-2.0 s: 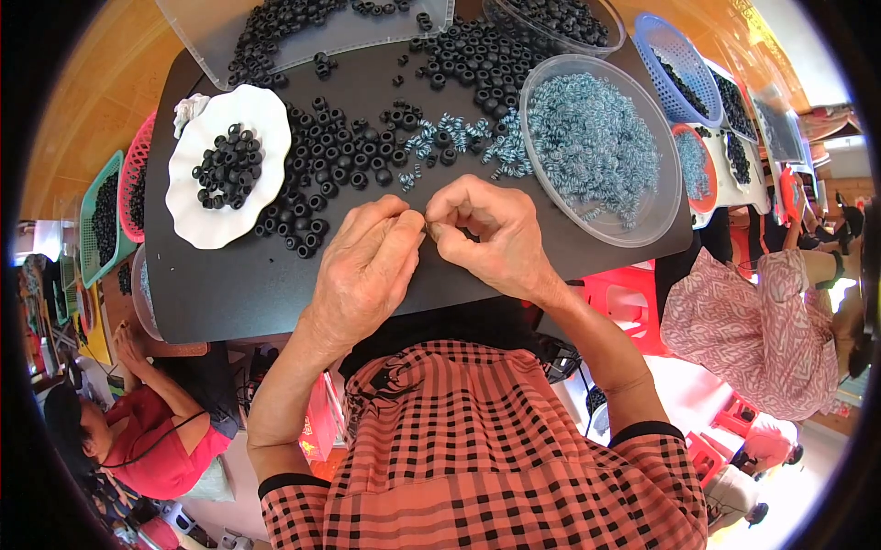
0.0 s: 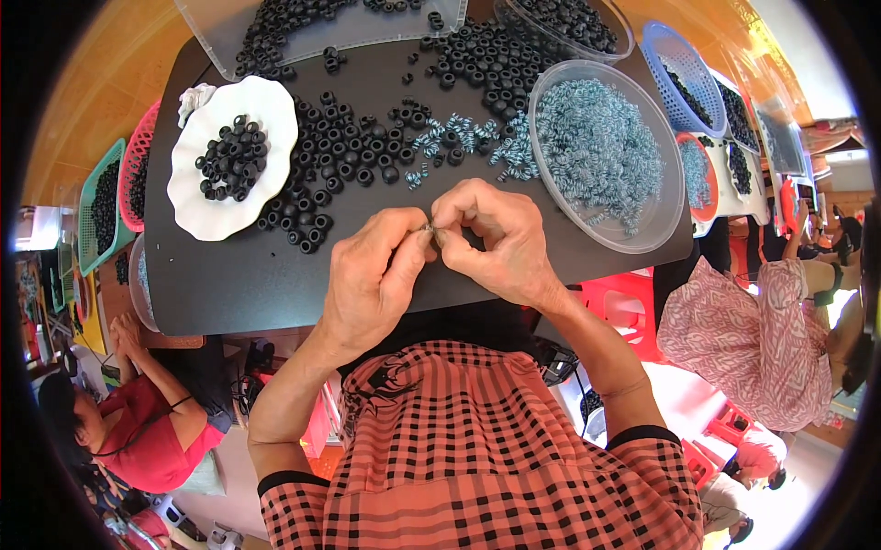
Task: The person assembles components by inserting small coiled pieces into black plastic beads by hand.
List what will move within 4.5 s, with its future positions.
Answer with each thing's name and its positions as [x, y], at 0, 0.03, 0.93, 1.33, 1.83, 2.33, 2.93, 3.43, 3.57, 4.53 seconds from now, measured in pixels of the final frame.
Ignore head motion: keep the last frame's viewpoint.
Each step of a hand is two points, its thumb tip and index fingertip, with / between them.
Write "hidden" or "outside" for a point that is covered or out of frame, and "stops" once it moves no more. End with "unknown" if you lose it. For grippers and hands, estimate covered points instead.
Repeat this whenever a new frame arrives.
left hand: [420, 238]/[422, 230] [420, 238]/[423, 232] [408, 237]/[415, 220] [415, 240]/[418, 217] [419, 228]/[422, 228] [417, 231]/[421, 213] [414, 232]/[419, 229] [411, 227]/[425, 230] [411, 231]/[423, 235] [411, 223]/[419, 224]

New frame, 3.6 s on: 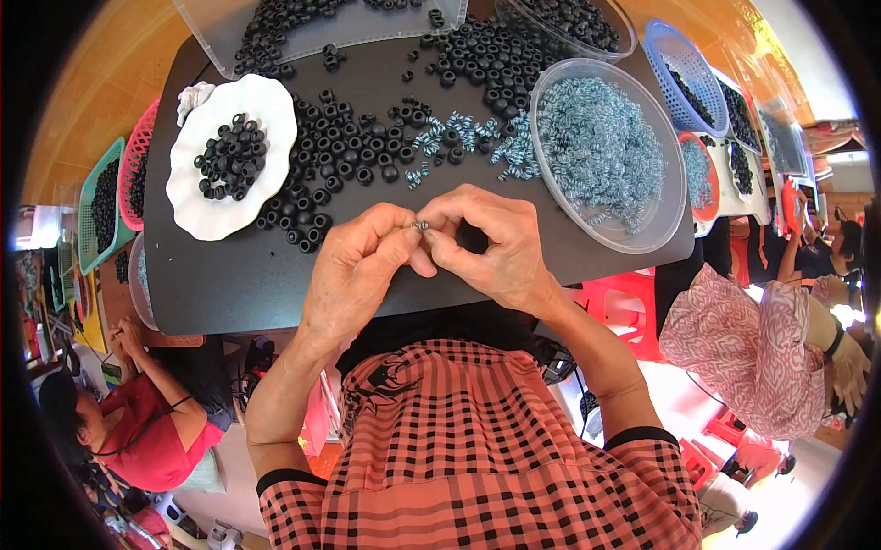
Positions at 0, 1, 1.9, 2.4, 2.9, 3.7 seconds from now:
small blue coil spring: [420, 225] [430, 227] [408, 218] [414, 194] stops
small blue coil spring: [425, 225] [430, 228] [427, 215] [434, 195] hidden hidden
left hand: [410, 231]/[422, 235] [410, 223]/[418, 224] [402, 232]/[403, 208] [378, 251]/[378, 229] [393, 260]/[393, 244] [398, 263]/[393, 245]
right hand: [436, 234]/[427, 219] [440, 231]/[438, 223] [445, 215]/[441, 209] [483, 191]/[466, 177] [475, 174]/[457, 159] [432, 153]/[421, 139]

